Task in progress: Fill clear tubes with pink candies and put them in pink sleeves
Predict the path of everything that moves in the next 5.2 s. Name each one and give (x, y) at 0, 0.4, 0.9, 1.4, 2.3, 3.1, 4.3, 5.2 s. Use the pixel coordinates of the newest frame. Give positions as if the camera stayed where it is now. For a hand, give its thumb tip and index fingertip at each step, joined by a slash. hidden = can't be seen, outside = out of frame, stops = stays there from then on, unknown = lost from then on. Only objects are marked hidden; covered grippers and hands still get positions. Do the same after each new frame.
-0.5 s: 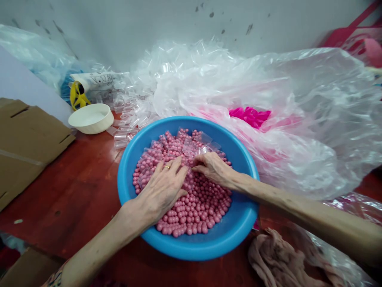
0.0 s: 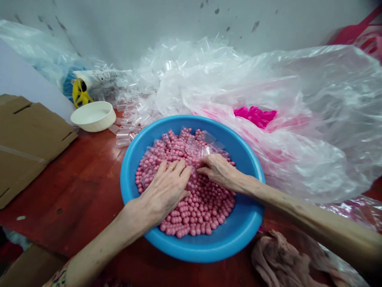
clear plastic tube: hidden hidden hidden hidden hidden (197, 151) (202, 195) (202, 180)
left hand: (185, 189)/(192, 173) (188, 187)/(190, 163) stops
right hand: (199, 170)/(207, 176) (198, 169)/(200, 174) (197, 206)/(191, 210) unknown

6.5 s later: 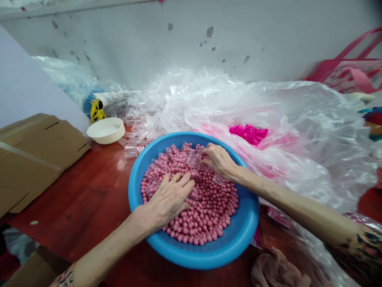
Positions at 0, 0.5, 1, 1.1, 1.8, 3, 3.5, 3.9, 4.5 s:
clear plastic tube: (204, 152) (204, 153) (198, 207) (196, 207) (200, 204) (200, 203) (202, 200) stops
right hand: (204, 160)/(203, 160) (208, 154)/(207, 154) (204, 213)/(208, 225) (207, 214)/(210, 226) (200, 214)/(201, 208) (200, 214)/(206, 212) (202, 207)/(210, 206) (205, 213)/(216, 214) (205, 209)/(219, 210)

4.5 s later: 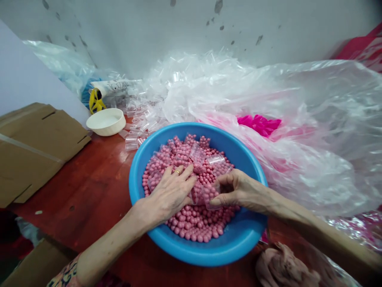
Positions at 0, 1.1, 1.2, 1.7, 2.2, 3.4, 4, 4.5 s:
clear plastic tube: (211, 197) (209, 198) (209, 197) (208, 198) (207, 197) (207, 194) (210, 189) (208, 195)
right hand: (210, 203)/(226, 205) (207, 204)/(219, 204) (207, 203)/(220, 204) (207, 204)/(218, 204) (207, 204)/(220, 204) (209, 202)/(218, 201) (210, 195)/(216, 197) (209, 200)/(214, 201)

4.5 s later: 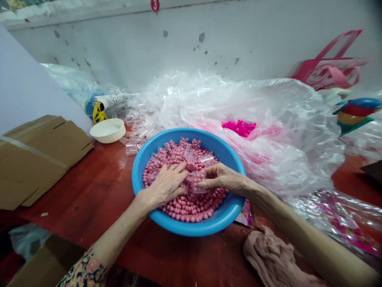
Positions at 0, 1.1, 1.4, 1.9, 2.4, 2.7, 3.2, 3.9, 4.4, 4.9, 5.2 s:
clear plastic tube: (198, 183) (193, 190) (188, 190) hidden hidden hidden hidden hidden hidden hidden hidden
clear plastic tube: (207, 160) (207, 160) (207, 160) (205, 156) (206, 167) (206, 170) (207, 176) (206, 186) (207, 189) stops
left hand: (187, 189)/(190, 176) (188, 187)/(190, 175) (189, 178)/(192, 180) (194, 186)/(195, 185) (198, 189)/(196, 183) (199, 195)/(201, 186) (192, 193)/(202, 187) (188, 197)/(202, 188) (190, 194)/(201, 189) (188, 195)/(198, 191) (190, 195)/(197, 192)
right hand: (198, 185)/(203, 188) (194, 198)/(207, 201) (189, 194)/(189, 195) (214, 165)/(211, 167) (214, 172)/(211, 178) unknown

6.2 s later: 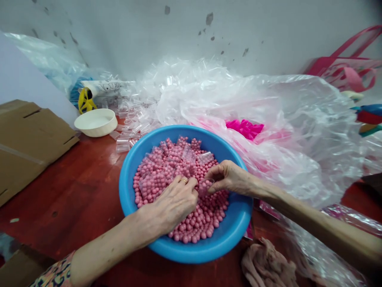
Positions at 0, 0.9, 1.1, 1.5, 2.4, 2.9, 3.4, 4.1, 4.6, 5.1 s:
clear plastic tube: (205, 187) (201, 181) (197, 181) (198, 177) hidden hidden hidden hidden hidden hidden
clear plastic tube: (206, 158) (206, 158) (206, 158) (206, 158) (206, 166) (206, 164) (207, 165) (201, 192) (203, 203) (204, 197)
left hand: (185, 204)/(195, 200) (195, 197)/(187, 198) (193, 191)/(187, 194) (188, 182)/(186, 188) (199, 191)/(199, 191) (193, 192)/(194, 195) (194, 194)/(193, 194) (191, 192)/(192, 191) (191, 192)/(190, 192) (188, 190)/(189, 192)
right hand: (208, 195)/(209, 192) (202, 183)/(204, 185) (199, 182)/(201, 185) (202, 175)/(203, 176) (208, 169)/(209, 170) (209, 168)/(203, 161) (212, 169)/(210, 174) (208, 200)/(212, 208) (207, 209)/(204, 208) unknown

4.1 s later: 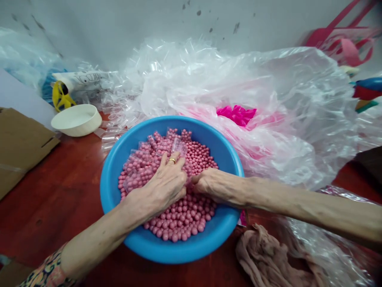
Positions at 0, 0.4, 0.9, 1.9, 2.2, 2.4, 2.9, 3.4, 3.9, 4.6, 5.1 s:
clear plastic tube: (193, 185) (194, 196) (194, 190) (196, 178) (197, 184) (196, 188) (196, 188) (200, 181) (196, 181) (200, 166) (190, 148)
left hand: (180, 186)/(182, 185) (181, 186)/(180, 186) (178, 184)/(180, 187) (179, 185)/(179, 186) (178, 185)/(179, 186) (178, 186)/(178, 187) (177, 186)/(180, 186) (179, 184)/(185, 181) (177, 186)/(186, 180) (182, 179)/(185, 174) (187, 175)/(184, 180)
right hand: (199, 193)/(204, 200) (197, 203)/(195, 202) unknown

